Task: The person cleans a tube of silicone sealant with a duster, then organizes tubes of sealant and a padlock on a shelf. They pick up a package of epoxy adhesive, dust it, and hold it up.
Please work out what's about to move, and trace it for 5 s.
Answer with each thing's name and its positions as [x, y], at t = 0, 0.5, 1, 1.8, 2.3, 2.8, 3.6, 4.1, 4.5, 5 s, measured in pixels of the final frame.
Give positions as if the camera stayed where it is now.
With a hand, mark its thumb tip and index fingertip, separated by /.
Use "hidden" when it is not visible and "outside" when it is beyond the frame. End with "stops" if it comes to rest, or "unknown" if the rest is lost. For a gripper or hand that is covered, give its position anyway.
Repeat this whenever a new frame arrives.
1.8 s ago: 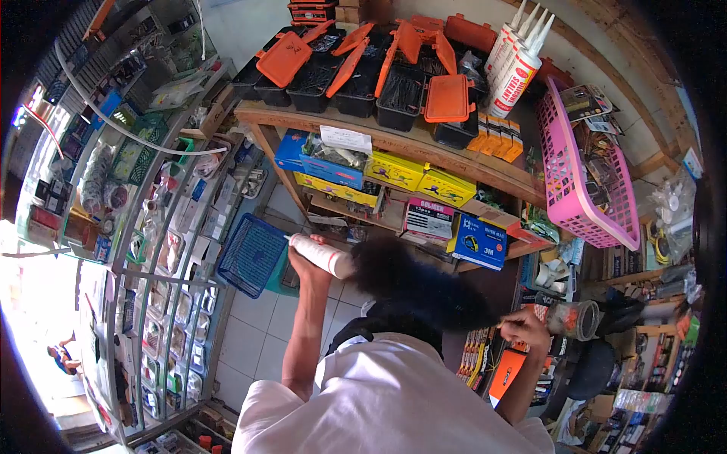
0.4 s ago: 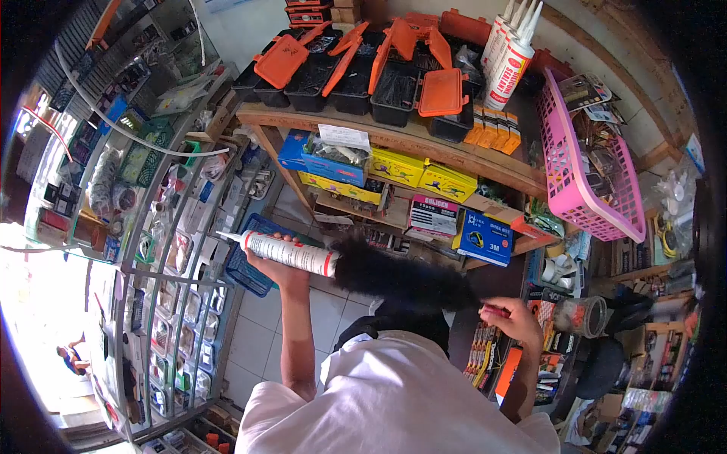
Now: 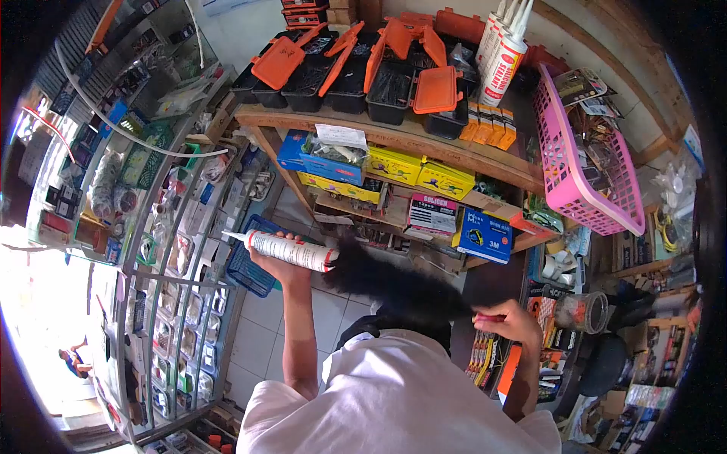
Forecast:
black feather duster: [400, 286] [405, 270] [427, 299] [568, 291] [576, 289] stops
white silicone sealant tube: [289, 251] [292, 250] [281, 244] [313, 237] [304, 256] [294, 279] [342, 261] [501, 199] [575, 166] [598, 100]
white silicone sealant tube: [502, 70] [502, 70] [502, 70] [502, 70] [502, 70] [503, 58] [490, 55] [487, 64] stops
left hand: [250, 245]/[266, 232] [252, 246]/[270, 234] [251, 234]/[274, 225] [289, 213]/[311, 218] [270, 242]/[295, 242] [258, 268]/[278, 265] [303, 236]/[334, 231] [513, 226]/[496, 186] [563, 221]/[556, 168] [563, 148]/[543, 114]
right hand: [479, 327]/[475, 312] [483, 316]/[481, 300] [496, 336]/[489, 335] [550, 288]/[549, 288] [524, 276]/[528, 270] [496, 71]/[519, 70] [486, 74]/[509, 68] [526, 229]/[531, 174] [621, 196]/[621, 136] [610, 114]/[617, 68]

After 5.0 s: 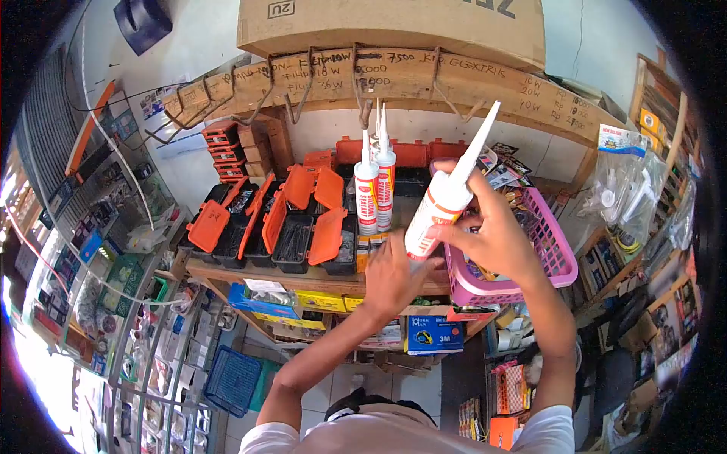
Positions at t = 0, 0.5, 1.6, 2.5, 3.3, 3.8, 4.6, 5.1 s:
white silicone sealant tube: [438, 211] [405, 188] [389, 198] stops
brass padlock in blister pack: [468, 171] [468, 171] [462, 177] [478, 157] [598, 284] [603, 368] [581, 403] [576, 421]
pink plastic basket: [520, 247] [520, 247] [520, 247] [520, 247] [500, 229] [512, 240] [509, 251] [507, 253]
left hand: [433, 261]/[406, 238] [382, 222]/[362, 183] [387, 242]/[376, 202] [457, 291]/[466, 259] [513, 286]/[516, 278] [518, 292]/[520, 286] [531, 314]/[523, 296] [528, 313]/[523, 301]
right hand: [438, 230]/[443, 170] [406, 190]/[403, 154] [462, 148]/[484, 129] [499, 132]/[499, 134] [638, 258]/[635, 265] [643, 352]/[641, 360] [616, 389]/[613, 397] [610, 411]/[606, 421]

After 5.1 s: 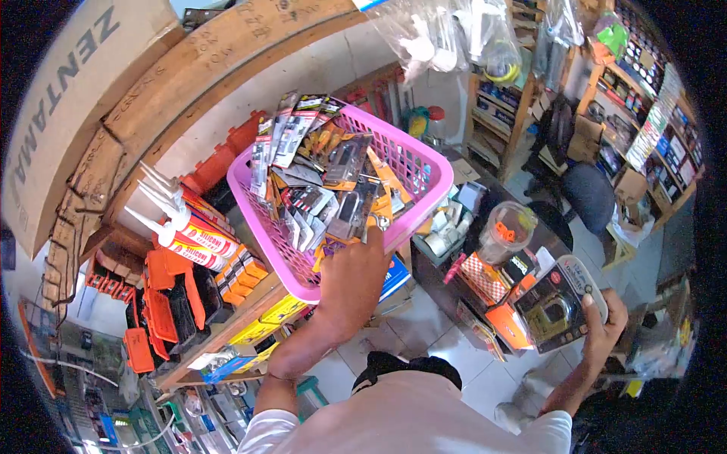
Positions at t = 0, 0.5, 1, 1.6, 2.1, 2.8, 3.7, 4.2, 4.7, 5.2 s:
black feather duster: [483, 216] [483, 216] [483, 216] [480, 224] [444, 274] [351, 348] [338, 347] [338, 342] [342, 347] [354, 352]
brass padlock in blister pack: [557, 305] [536, 324] [428, 347] [386, 354] [368, 361] [369, 377] [374, 368] [371, 367] [312, 353] [305, 348]
left hand: [388, 252]/[370, 246] [421, 294]/[404, 250] [414, 359]/[422, 345] [383, 368]/[385, 355] [367, 372]/[368, 360] [368, 379]/[361, 362] [379, 368]/[375, 351] [371, 367]/[367, 354] [322, 352]/[316, 345] [311, 352]/[311, 346]
right hand: [588, 294]/[591, 305] [558, 324]/[560, 331] [442, 326]/[446, 328] [459, 252]/[453, 258] [432, 323]/[430, 316] [410, 350]/[418, 353] [396, 338]/[411, 336] [397, 341]/[410, 340] [394, 370]/[407, 380] [412, 374]/[424, 381]

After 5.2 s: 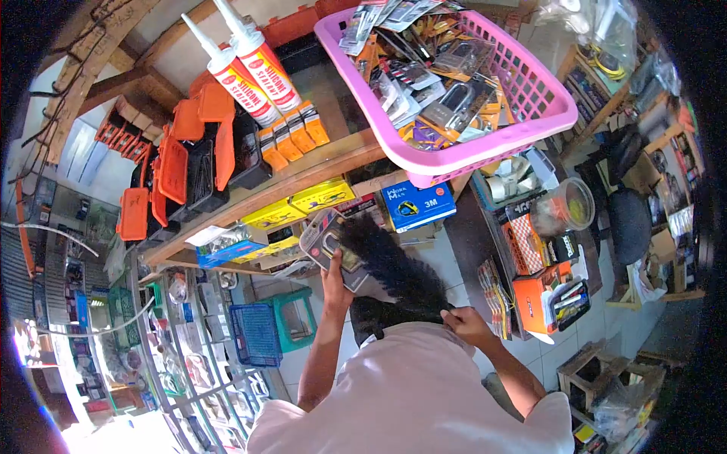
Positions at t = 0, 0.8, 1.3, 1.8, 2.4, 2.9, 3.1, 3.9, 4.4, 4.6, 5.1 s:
black feather duster: [394, 267] [371, 271] [373, 279] [367, 275] [370, 272] [377, 269] [387, 258] [354, 224] [311, 286] [345, 284] [359, 272]
brass padlock in blister pack: [335, 247] [349, 225] [337, 233] [355, 234] [363, 235] [357, 227] [359, 268] [383, 293] [358, 274] [335, 272] [330, 279]
left hand: [341, 253]/[342, 246] [330, 254]/[351, 241] [316, 249]/[335, 235] [329, 251]/[346, 241] [341, 271]/[358, 257] [338, 256]/[357, 243] [338, 258]/[356, 245] [371, 280]/[369, 274] [354, 279]/[373, 263] [316, 279]/[337, 250] [304, 275]/[341, 237]
right hand: [443, 314]/[448, 326] [427, 311]/[437, 322] [427, 316]/[437, 327] [419, 310]/[428, 320] [440, 287]/[454, 292] [441, 303]/[456, 313] [448, 300]/[460, 310] [396, 294]/[408, 296] [372, 313]/[388, 310] [408, 318]/[417, 319] [420, 310]/[432, 318]

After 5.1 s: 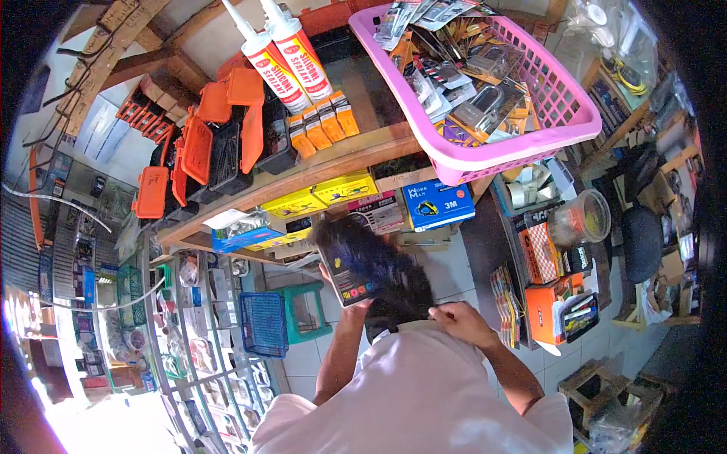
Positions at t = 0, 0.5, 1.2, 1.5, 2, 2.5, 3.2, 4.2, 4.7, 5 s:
black feather duster: [378, 267] [380, 263] [373, 267] [373, 283] [384, 304] [373, 280] [371, 255] [552, 194] [545, 193] [551, 196]
brass padlock in blister pack: [350, 270] [350, 266] [351, 273] [348, 257] [329, 256] [348, 246] [355, 227] [365, 264] [350, 259] [347, 254]
left hand: [324, 264]/[365, 229] [317, 266]/[352, 236] [321, 268]/[356, 239] [357, 290]/[361, 239] [296, 270]/[333, 233] [317, 263]/[348, 230] [333, 258]/[369, 230] [327, 266]/[373, 239] [336, 255]/[362, 243] [329, 248]/[355, 237]
right hand: [436, 309]/[447, 318] [431, 306]/[432, 314] [424, 309]/[431, 325] [432, 312]/[443, 325] [450, 323]/[456, 330] [435, 301]/[441, 310] [404, 295]/[409, 314] [518, 215]/[527, 212] [521, 224]/[527, 222] [523, 234]/[543, 244]

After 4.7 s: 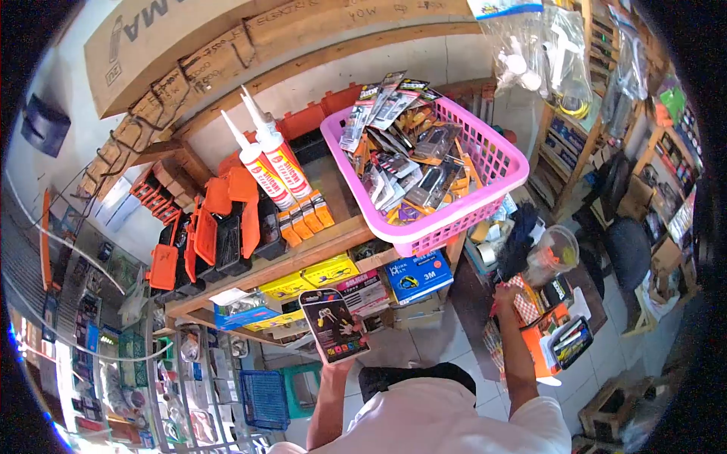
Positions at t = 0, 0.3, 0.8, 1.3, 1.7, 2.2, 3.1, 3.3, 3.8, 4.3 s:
brass padlock in blister pack: [334, 326] [330, 321] [330, 302] [278, 148] [300, 98] [302, 75] [305, 87] stops
left hand: [323, 323]/[343, 313] [315, 316]/[335, 306] [325, 306]/[301, 279] [347, 144]/[270, 147] [338, 90]/[292, 101] [321, 73]/[286, 77] [319, 85]/[285, 84] [316, 82]/[286, 87] [333, 84]/[292, 90] [386, 87]/[359, 91]
right hand: [499, 278]/[506, 275] [498, 286]/[520, 289] [434, 348]/[424, 312] [308, 160]/[325, 139] [325, 97]/[332, 85] [314, 65]/[316, 48] [312, 75]/[316, 54] [311, 75]/[315, 51] [384, 73]/[395, 60] [403, 75]/[412, 80]

